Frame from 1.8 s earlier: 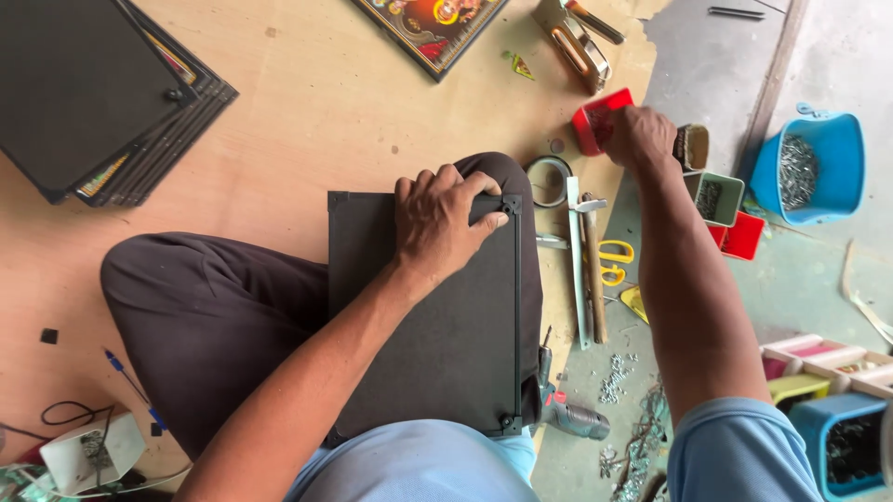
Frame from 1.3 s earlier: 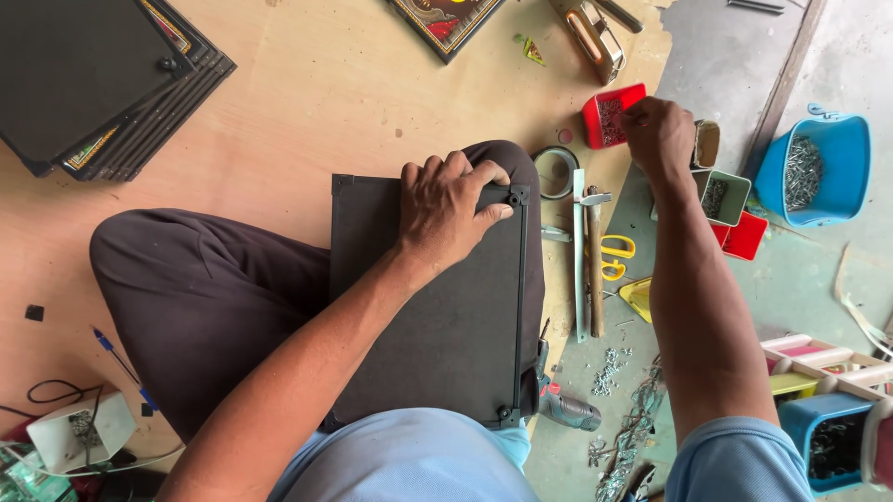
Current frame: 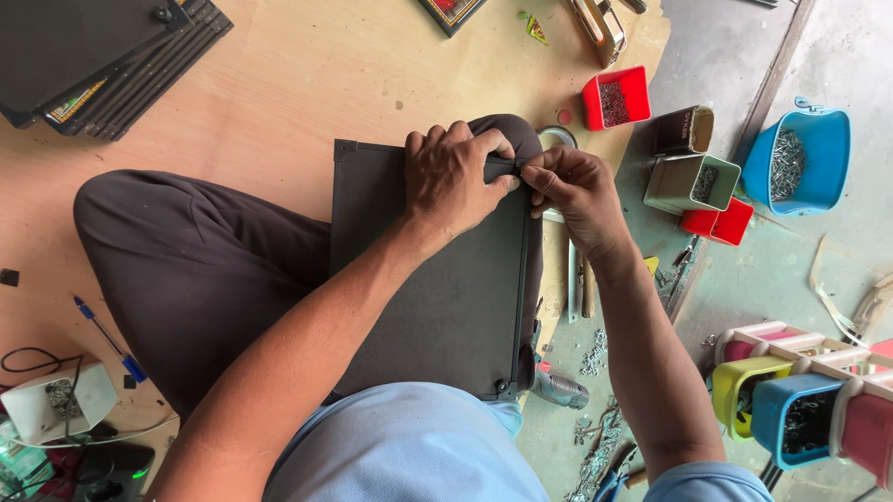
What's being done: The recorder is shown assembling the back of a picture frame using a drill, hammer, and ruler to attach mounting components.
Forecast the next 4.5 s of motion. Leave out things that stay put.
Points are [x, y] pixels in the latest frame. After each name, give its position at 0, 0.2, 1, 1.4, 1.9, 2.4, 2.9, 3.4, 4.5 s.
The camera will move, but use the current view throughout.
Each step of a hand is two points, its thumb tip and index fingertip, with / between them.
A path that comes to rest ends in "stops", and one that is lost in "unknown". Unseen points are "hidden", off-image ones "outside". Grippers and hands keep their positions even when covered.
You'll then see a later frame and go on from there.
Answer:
cordless drill: [554, 385] [554, 385] [554, 385] [537, 368] [550, 370] [670, 239] [629, 201] [628, 200] [617, 192]
right hand: [528, 171]/[528, 176] [523, 172]/[528, 179] [559, 180]/[549, 182] [549, 385]/[548, 343] [553, 390]/[562, 339] [678, 282]/[691, 233] [639, 245]/[636, 205] [637, 242]/[640, 199] [632, 245]/[636, 196]

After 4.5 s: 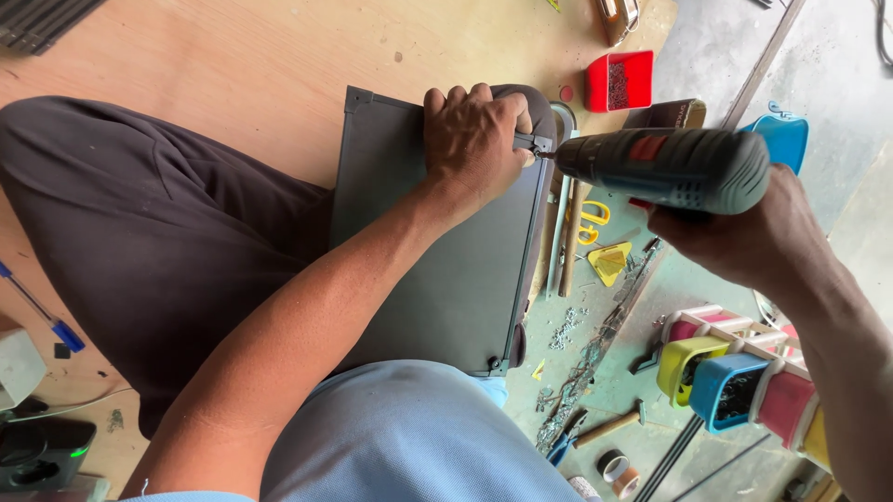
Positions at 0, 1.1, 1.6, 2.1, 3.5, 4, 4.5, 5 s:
black-backed picture frame: [435, 234] [434, 234] [433, 245] [450, 224] [444, 259] [446, 249] [439, 244] [437, 246]
cordless drill: [667, 167] [656, 161] [656, 208] [520, 359] [522, 379] stops
steel ruler: [558, 226] [558, 226] [558, 226] [558, 226] [569, 202] [503, 177] [456, 190] [469, 185]
left hand: [528, 159]/[519, 131] [522, 158]/[517, 134] [521, 163]/[515, 121] [391, 207]/[362, 147] [356, 145]/[336, 111] [302, 126]/[316, 115] [320, 133]/[311, 133] [321, 135]/[303, 142]
right hand: [651, 223]/[660, 173] [644, 216]/[649, 167] [629, 246]/[639, 210] [520, 370]/[531, 347] [565, 268]/[568, 260] [601, 236]/[591, 223] [557, 206]/[558, 192] [583, 216]/[589, 200]

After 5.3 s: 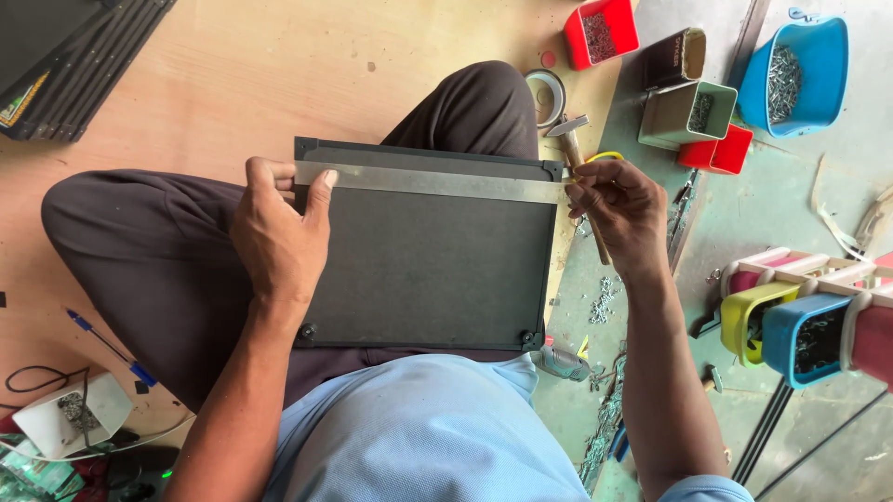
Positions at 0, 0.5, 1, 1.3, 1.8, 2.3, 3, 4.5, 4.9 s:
right hand: [574, 189]/[578, 173] [627, 218]/[629, 213] [606, 227]/[607, 220] [610, 224]/[611, 219] [643, 177]/[649, 150] [499, 168]/[498, 168] [460, 169]/[464, 160] [455, 179]/[455, 169] [454, 171]/[461, 172]

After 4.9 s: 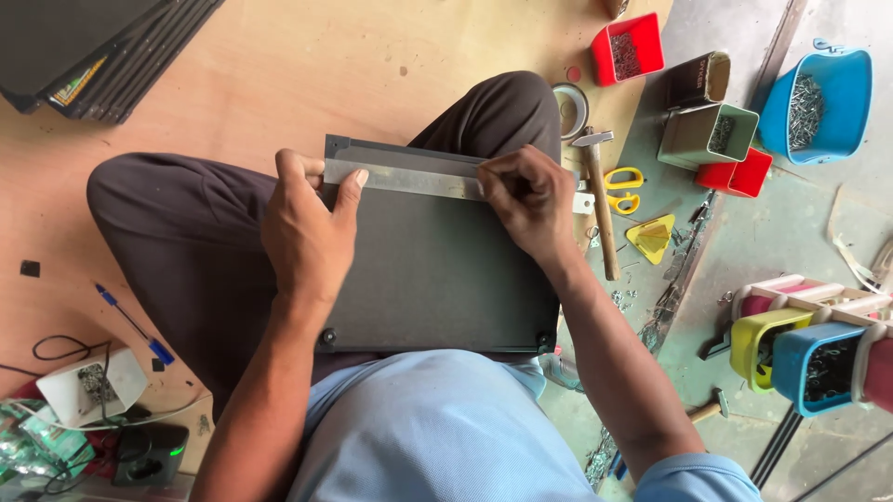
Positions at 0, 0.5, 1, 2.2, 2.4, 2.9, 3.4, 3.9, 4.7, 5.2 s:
black-backed picture frame: [444, 248] [456, 258] [456, 258] [457, 257] [466, 256] [489, 263] [489, 267] stops
steel ruler: [455, 187] [469, 205] [468, 205] [337, 75] stops
metal ring hanger: hidden hidden hidden [620, 216] [600, 218] [534, 196] [518, 188] [521, 189] [523, 180] [525, 182]
thin metal nail: [474, 166] [571, 224] [630, 260] hidden hidden hidden hidden hidden [545, 184] [535, 192]
left hand: [364, 172]/[320, 170] [314, 176]/[307, 177] [347, 190]/[333, 191] [438, 205]/[425, 148] [470, 205]/[466, 158] [499, 216]/[500, 169] [512, 191]/[503, 171] [514, 194]/[502, 171] [516, 195]/[518, 167] [515, 197]/[522, 176]
right hand: [484, 173]/[491, 174] [685, 193]/[679, 178] [598, 254]/[595, 246] [645, 205]/[654, 208] [603, 220]/[613, 217] [540, 194]/[542, 182] [527, 185]/[532, 173] [527, 188]/[529, 175] [557, 194]/[557, 179] [540, 192]/[543, 181]

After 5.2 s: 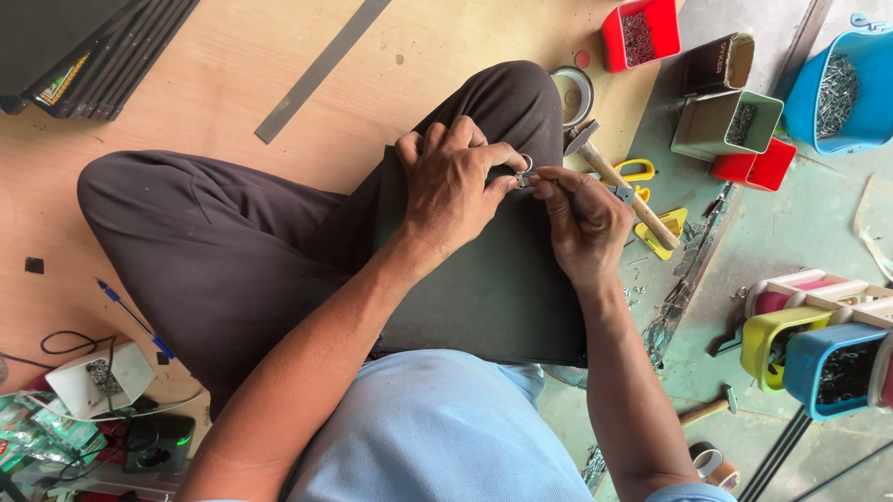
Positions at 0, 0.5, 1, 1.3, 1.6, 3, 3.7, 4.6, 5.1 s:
wooden-handled hammer: [625, 190] [625, 190] [625, 190] [625, 190] [625, 190] [621, 234] [689, 171] [630, 160] [630, 160]
thin metal nail: [533, 180] [532, 179] [532, 183] [531, 185] [531, 188] [532, 186] [528, 172] [537, 188] [610, 191]
left hand: [514, 185]/[520, 163] [516, 186]/[519, 165] [525, 185]/[529, 174] [529, 185]/[528, 176] [529, 185]/[531, 182] [528, 188]/[528, 181] [523, 179]/[524, 170] stops
right hand: [538, 181]/[542, 169] [539, 181]/[544, 158] [536, 185]/[541, 159] [533, 186]/[535, 159] [619, 194]/[620, 164] [671, 289]/[673, 263] [671, 215]/[689, 193] [539, 202]/[547, 176] [653, 170]/[646, 168]

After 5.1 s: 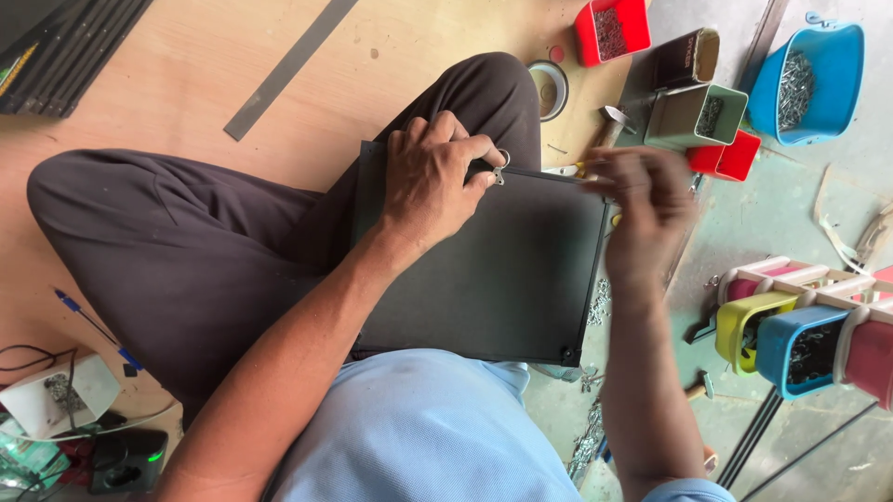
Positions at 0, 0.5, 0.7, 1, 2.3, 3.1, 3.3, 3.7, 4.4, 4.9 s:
small silver screw: hidden hidden hidden [590, 288] [511, 178] [498, 177] stops
right hand: [627, 157]/[621, 154] [607, 232]/[611, 229] [627, 260]/[627, 258] [587, 292]/[593, 287] [516, 184]/[519, 178] [502, 194]/[504, 181] [501, 191]/[504, 179] [501, 189]/[507, 179] [496, 192]/[504, 179] [498, 195]/[501, 183]

